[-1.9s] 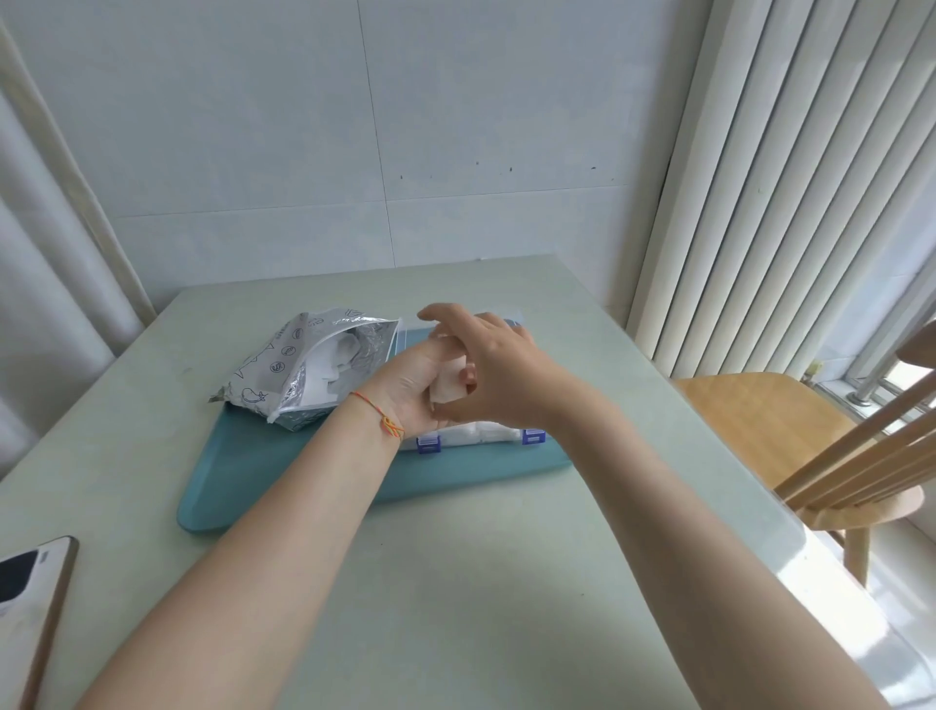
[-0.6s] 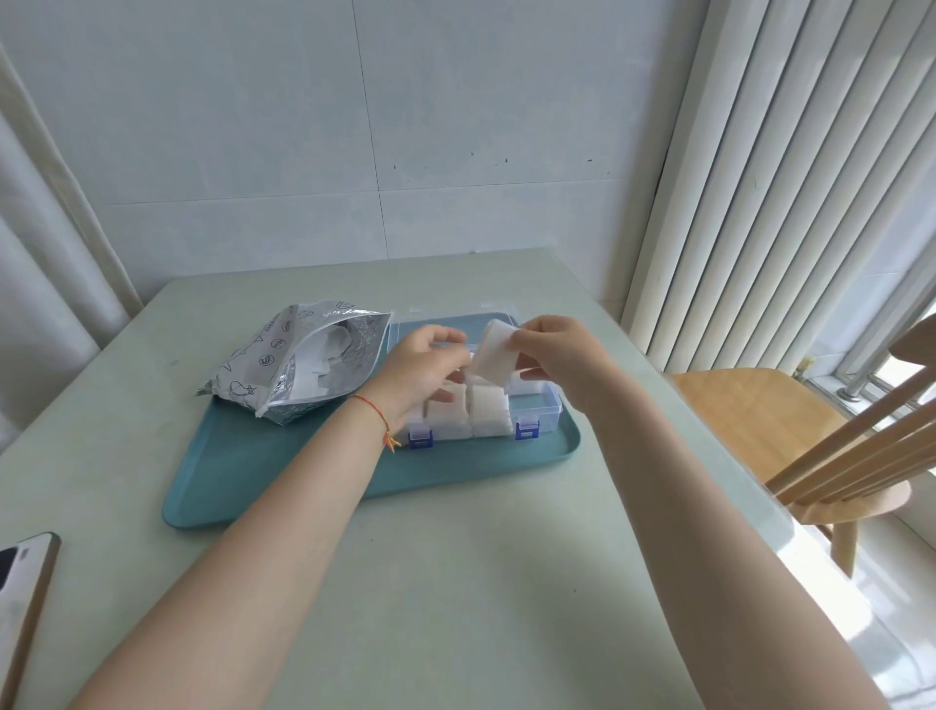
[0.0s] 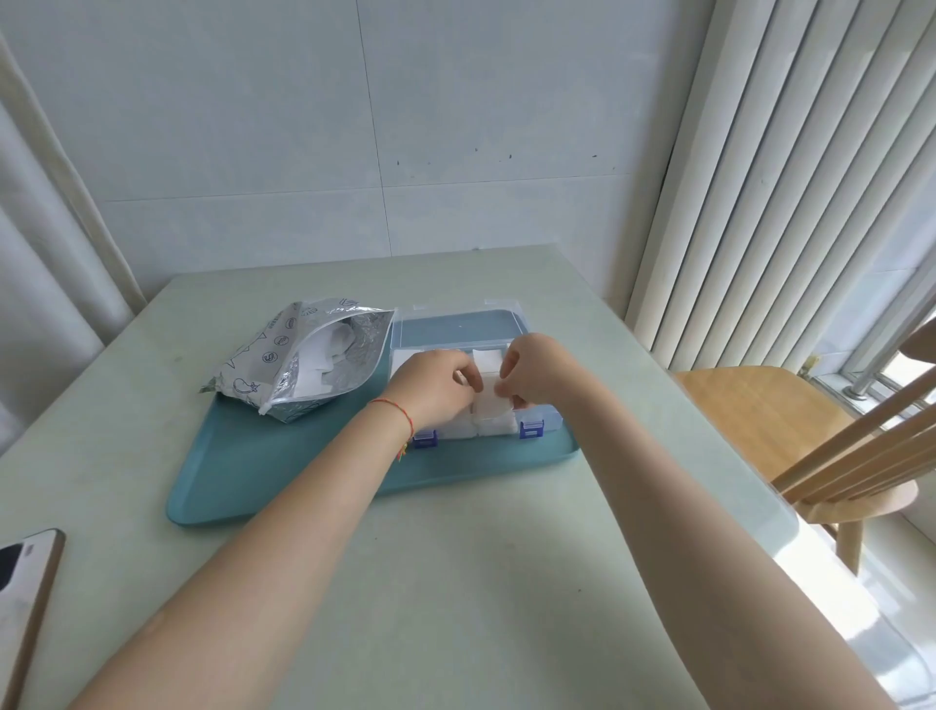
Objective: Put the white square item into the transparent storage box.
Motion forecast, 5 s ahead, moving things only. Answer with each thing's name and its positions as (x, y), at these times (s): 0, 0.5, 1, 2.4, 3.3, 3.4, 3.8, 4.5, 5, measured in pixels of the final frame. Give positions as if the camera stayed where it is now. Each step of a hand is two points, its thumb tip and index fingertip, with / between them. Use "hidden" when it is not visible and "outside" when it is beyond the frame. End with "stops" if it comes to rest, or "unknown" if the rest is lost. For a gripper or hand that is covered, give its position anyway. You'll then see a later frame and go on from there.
stack of white square pads: hidden hidden hidden (334, 327) (257, 346) (255, 346) (282, 317) (387, 336) (403, 347)
silver foil pouch: (306, 357) (306, 357) (306, 357) (300, 343) (299, 351) (297, 350) (332, 348) (297, 339) (297, 339)
left hand: (458, 388)/(483, 390) (480, 398)/(485, 391) (345, 304)/(352, 311) (276, 338)/(270, 335) (267, 358)/(267, 359) (264, 357)/(263, 358) (278, 328)/(275, 339) (363, 358)/(374, 347) (366, 330)/(395, 334)
right hand: (509, 385)/(508, 387) (504, 406)/(501, 388) (466, 313)/(458, 324) (351, 338)/(347, 341) (306, 372)/(304, 361) (312, 360)/(307, 356) (365, 342)/(349, 345) (413, 330)/(402, 310) (441, 346)/(422, 340)

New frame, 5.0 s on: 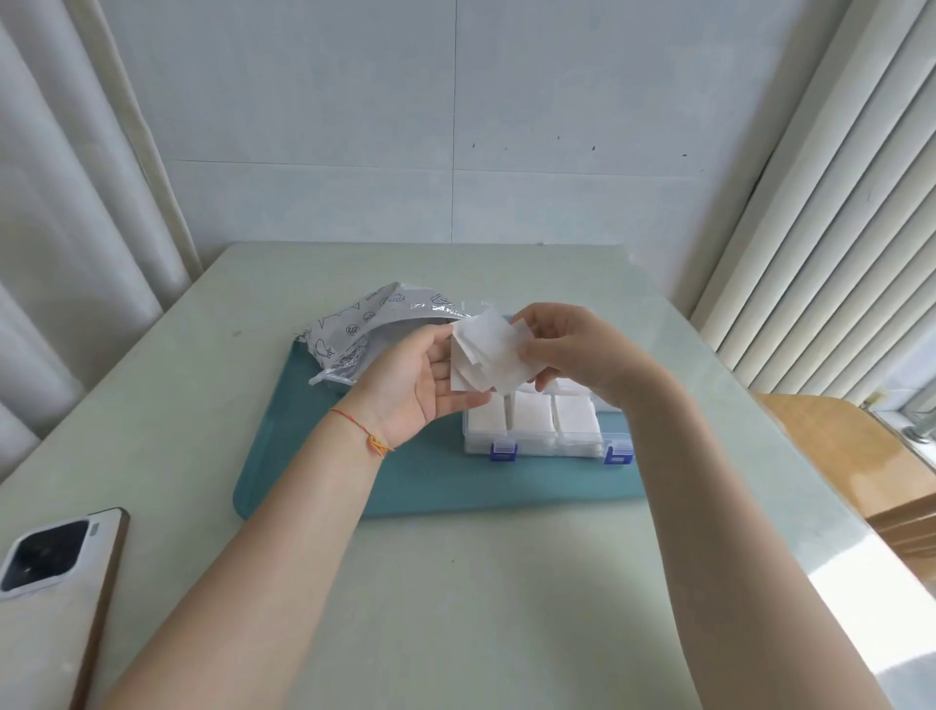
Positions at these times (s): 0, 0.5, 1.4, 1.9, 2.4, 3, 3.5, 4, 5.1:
stack of white square pads: (490, 353) (491, 349) (498, 360) (495, 353) (486, 351) (473, 338) (472, 352) (469, 351) (451, 373)
left hand: (453, 330)/(484, 338) (450, 345)/(472, 346) (476, 367)/(500, 364) (475, 366)/(498, 356) (481, 373)/(496, 353) (455, 354)/(476, 339) (456, 336)/(487, 337) (464, 333)/(479, 338) (456, 319)/(481, 338)
right hand: (530, 355)/(509, 347) (539, 341)/(515, 349) (511, 355)/(507, 345) (507, 341)/(513, 338) (497, 327)/(501, 330) (512, 325)/(509, 327) (481, 337)/(497, 309) (453, 372)/(476, 302) (442, 409)/(433, 304)

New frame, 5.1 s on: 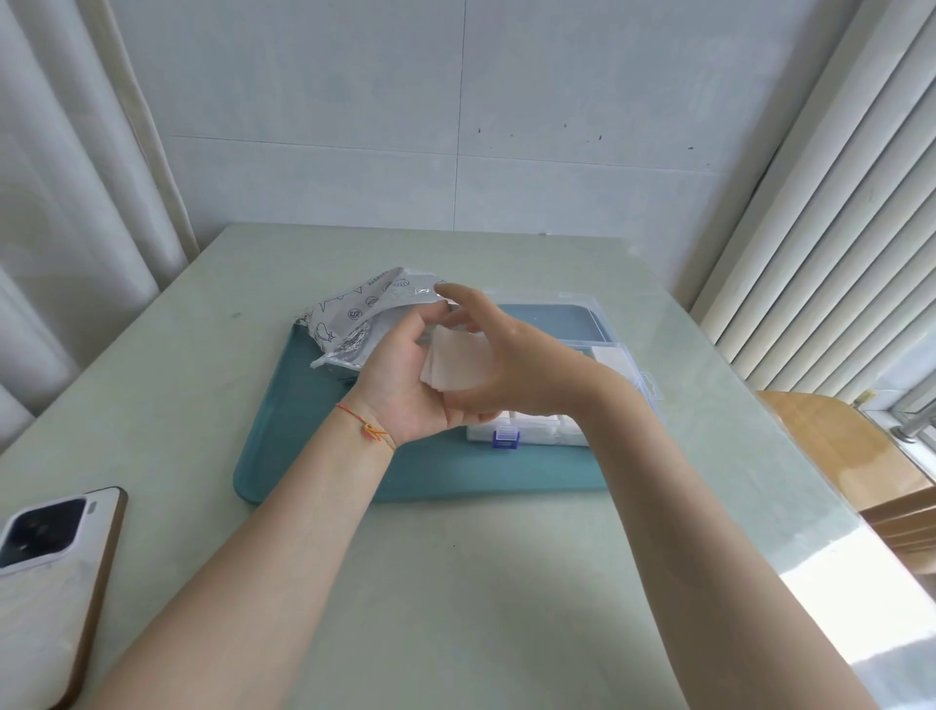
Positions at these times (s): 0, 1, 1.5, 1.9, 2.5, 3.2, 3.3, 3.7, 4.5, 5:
stack of white square pads: (456, 359) (452, 363) (457, 361) (455, 364) (453, 356) (449, 352) (447, 348) (461, 326) (461, 337) (461, 344)
left hand: (463, 305)/(488, 324) (482, 343)/(493, 325) (485, 330)/(492, 318) (496, 323)/(502, 314) (490, 318)/(491, 312) (493, 334)/(494, 318) (496, 353)/(492, 322) (513, 387)/(481, 358) (520, 381)/(536, 354) (504, 340)/(506, 328)
right hand: (446, 395)/(439, 289) (440, 402)/(437, 328) (438, 404)/(442, 321) (438, 404)/(429, 301) (440, 396)/(434, 281) (450, 394)/(438, 289) (461, 345)/(454, 294) (437, 339)/(436, 302) (449, 323)/(474, 329) (450, 396)/(448, 296)

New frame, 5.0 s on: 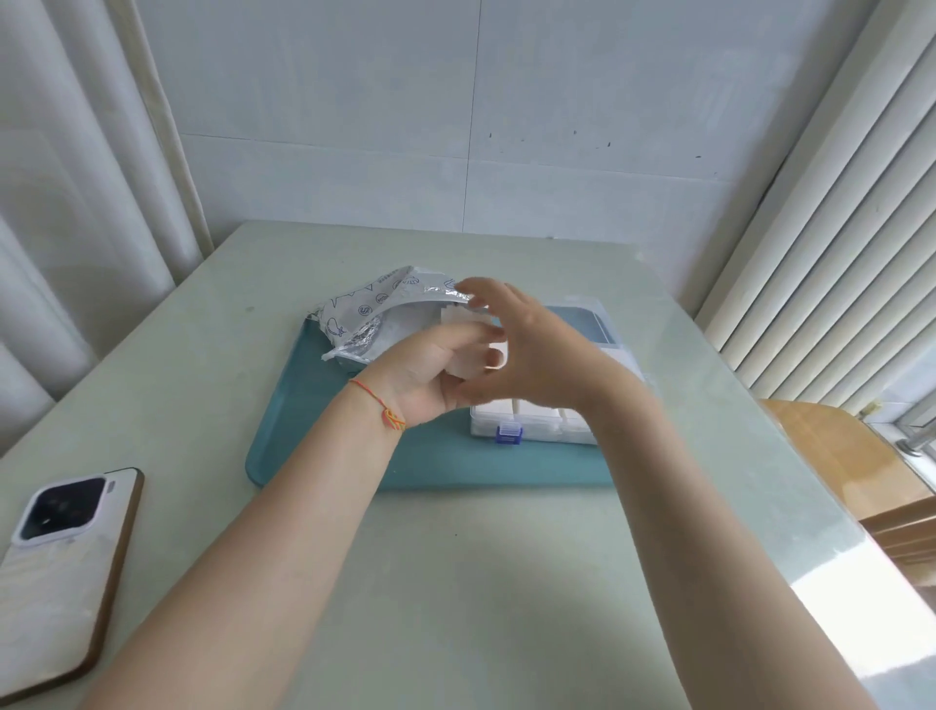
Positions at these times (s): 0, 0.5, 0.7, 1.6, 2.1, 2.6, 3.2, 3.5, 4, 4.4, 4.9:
stack of white square pads: (468, 340) (534, 368) (569, 376) (614, 355) (585, 352) (593, 341) (600, 353) (599, 357) (602, 352) (612, 367) (614, 373)
left hand: (510, 337)/(511, 326) (583, 337)/(609, 342) (624, 348)/(638, 343) (654, 378)/(667, 361) (624, 348)/(644, 337) (641, 367)/(637, 352) (610, 355)/(636, 359) (596, 344)/(622, 352) (575, 349)/(580, 354) (599, 367)/(625, 365) (607, 367)/(620, 370)
right hand: (455, 390)/(456, 294) (524, 390)/(502, 293) (567, 396)/(540, 289) (653, 311)/(638, 321) (612, 353)/(593, 316) (614, 356)/(604, 303) (635, 332)/(636, 335) (630, 334)/(632, 340) (672, 338)/(666, 340) (638, 351)/(637, 355) (640, 358)/(645, 360)

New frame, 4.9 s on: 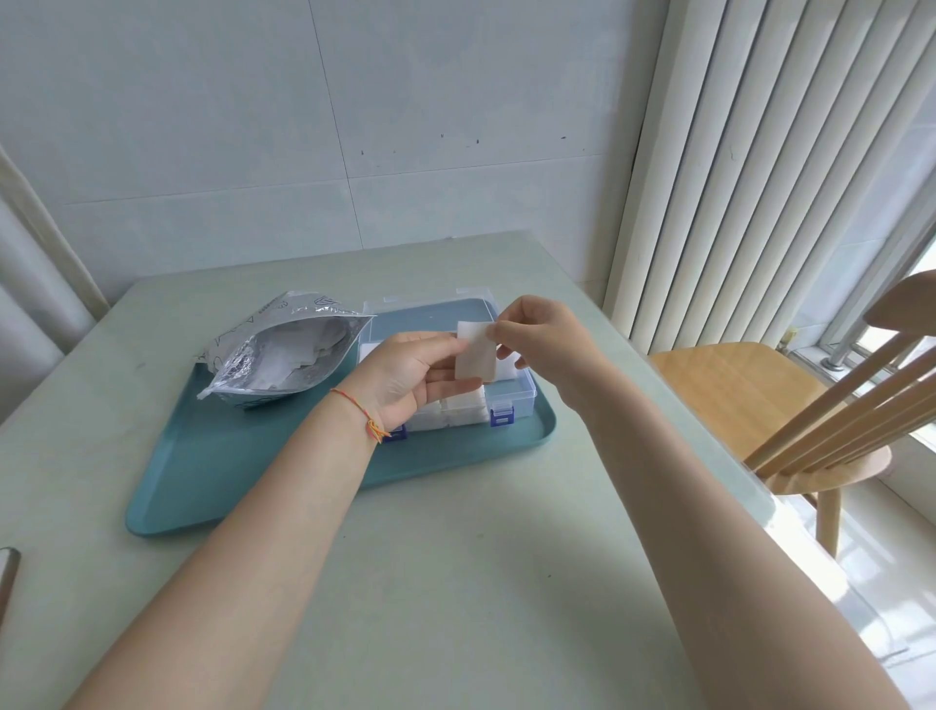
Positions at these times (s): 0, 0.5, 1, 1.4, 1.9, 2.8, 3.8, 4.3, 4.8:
stack of white square pads: (475, 351) (500, 346) (499, 383) (500, 394) (500, 394) (500, 394) hidden hidden hidden
stack of white square pads: hidden hidden hidden hidden hidden hidden (327, 375) (281, 345) (316, 329)
silver foil pouch: (282, 347) (282, 347) (282, 347) (282, 347) (278, 340) (257, 341) (196, 331) stops
left hand: (466, 347)/(480, 348) (436, 344)/(452, 337) (461, 369)/(484, 380) (458, 371)/(483, 382) (254, 342)/(245, 316) (227, 352)/(224, 361) (313, 370)/(318, 358) (279, 341)/(289, 319) (288, 327)/(293, 316)
right hand: (494, 332)/(498, 333) (522, 341)/(526, 329) (516, 361)/(508, 371) (523, 361)/(508, 363) (341, 347)/(340, 365) (269, 363)/(266, 366) (348, 378)/(346, 371) (317, 340)/(306, 339) (336, 321)/(343, 328)

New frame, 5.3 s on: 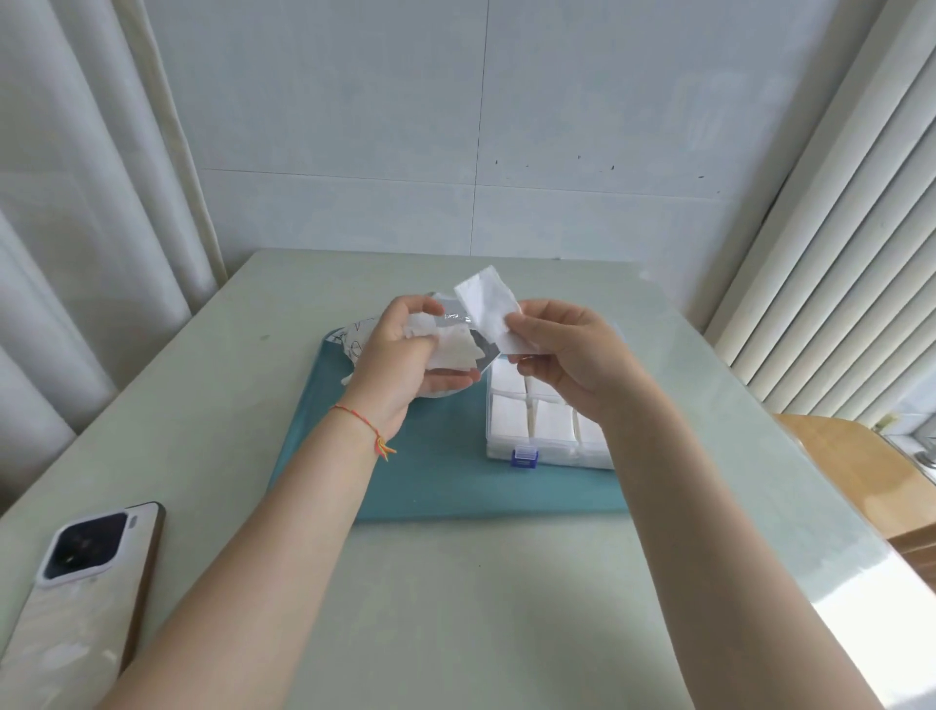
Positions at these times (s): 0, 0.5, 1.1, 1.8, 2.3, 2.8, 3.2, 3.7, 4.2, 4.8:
stack of white square pads: (471, 325) (468, 341) (475, 391) (479, 398) (479, 398) (470, 353) (458, 327) (468, 328) (480, 351) (476, 356)
left hand: (430, 347)/(448, 316) (450, 340)/(451, 352) (461, 380)/(478, 396) (470, 382)/(480, 402) (482, 384)/(487, 394) (461, 345)/(467, 356) (446, 321)/(464, 322) (426, 324)/(440, 319) (459, 351)/(478, 350) (458, 349)/(479, 356)
right hand: (508, 321)/(503, 323) (502, 360)/(502, 331) (501, 369)/(494, 356) (493, 372)/(491, 370) (490, 371)/(490, 370) (506, 341)/(492, 342) (474, 354)/(472, 354) (508, 332)/(510, 332) (496, 343)/(495, 337) (493, 347)/(492, 342)

